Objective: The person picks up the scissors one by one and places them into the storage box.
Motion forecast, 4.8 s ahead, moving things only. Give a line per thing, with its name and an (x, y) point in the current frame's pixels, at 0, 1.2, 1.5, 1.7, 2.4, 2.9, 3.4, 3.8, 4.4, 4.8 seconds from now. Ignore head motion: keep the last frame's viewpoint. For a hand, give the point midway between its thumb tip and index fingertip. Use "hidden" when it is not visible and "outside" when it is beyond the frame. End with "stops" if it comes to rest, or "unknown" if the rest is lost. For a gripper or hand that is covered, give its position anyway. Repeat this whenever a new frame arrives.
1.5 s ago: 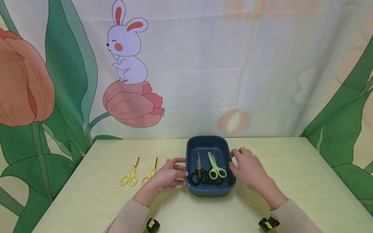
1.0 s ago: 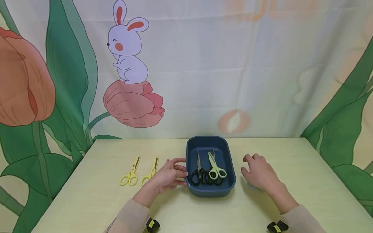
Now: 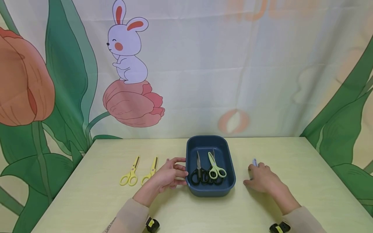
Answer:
light blue scissors: (256, 175) (255, 172) (255, 172) (255, 172) (254, 168) (252, 162) (247, 157) (240, 155) (230, 155) (223, 155)
right hand: (236, 169) (240, 171) (240, 172) (240, 172) (238, 168) (235, 162) (231, 158) (225, 159) (217, 160) (211, 161)

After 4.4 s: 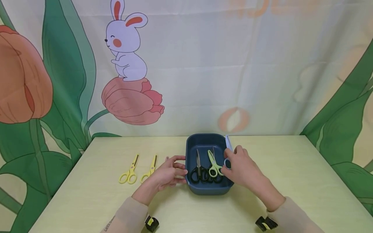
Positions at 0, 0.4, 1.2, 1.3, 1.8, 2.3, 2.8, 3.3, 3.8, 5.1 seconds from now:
light blue scissors: (230, 153) (223, 154) (217, 163) (216, 165) stops
left hand: (183, 158) (183, 158) (183, 158) (183, 158) (183, 158) (183, 158) (183, 158) (183, 158) (183, 158) (171, 173)
right hand: (217, 158) (210, 160) (204, 167) (204, 169) (203, 170) (205, 161) (214, 149) (219, 150) (221, 153) (221, 153)

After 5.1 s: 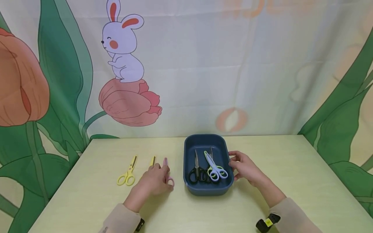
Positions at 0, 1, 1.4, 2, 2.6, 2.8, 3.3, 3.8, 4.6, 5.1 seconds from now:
pink scissors: (166, 174) (167, 173) (167, 173) (166, 173) (167, 167) (168, 164) (169, 159) (176, 158) (193, 158) (200, 161)
left hand: (169, 174) (170, 174) (170, 174) (171, 175) (171, 168) (172, 166) (174, 162) (180, 162) (194, 165) (198, 168)

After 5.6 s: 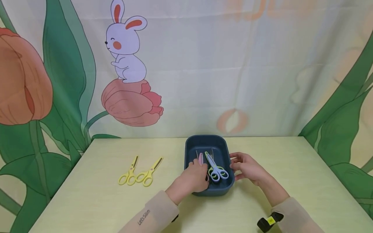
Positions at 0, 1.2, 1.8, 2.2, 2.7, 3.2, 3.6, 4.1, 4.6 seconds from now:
yellow scissors: (150, 172) (150, 172) (150, 172) (150, 172) (151, 172) (153, 171) (154, 172) (155, 172) (158, 164)
left hand: (199, 170) (191, 162) (166, 163) (158, 168) (160, 170) (158, 173) (157, 172) (160, 171) (164, 165)

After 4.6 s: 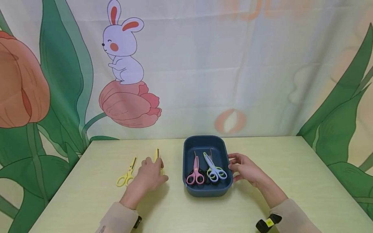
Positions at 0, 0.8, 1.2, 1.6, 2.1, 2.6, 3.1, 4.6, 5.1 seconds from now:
yellow scissors: (156, 165) (167, 159) (177, 158) (187, 157) (197, 159) (201, 161) (199, 169) stops
left hand: (163, 166) (171, 161) (180, 161) (190, 161) (197, 163) (199, 164) (200, 168) (192, 161) (181, 161)

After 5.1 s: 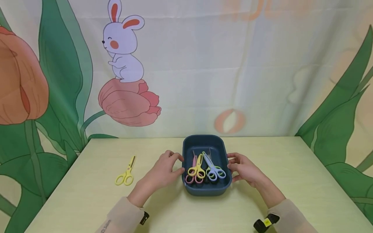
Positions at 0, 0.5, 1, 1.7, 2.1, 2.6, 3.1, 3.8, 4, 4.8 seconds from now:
yellow scissors: (128, 172) (128, 172) (128, 172) (128, 172) (128, 171) (128, 172) (129, 173) (134, 174) (135, 171) (145, 163)
left hand: (180, 160) (166, 157) (151, 160) (142, 166) (139, 170) (136, 173) (135, 170) (141, 171) (142, 169) (151, 163)

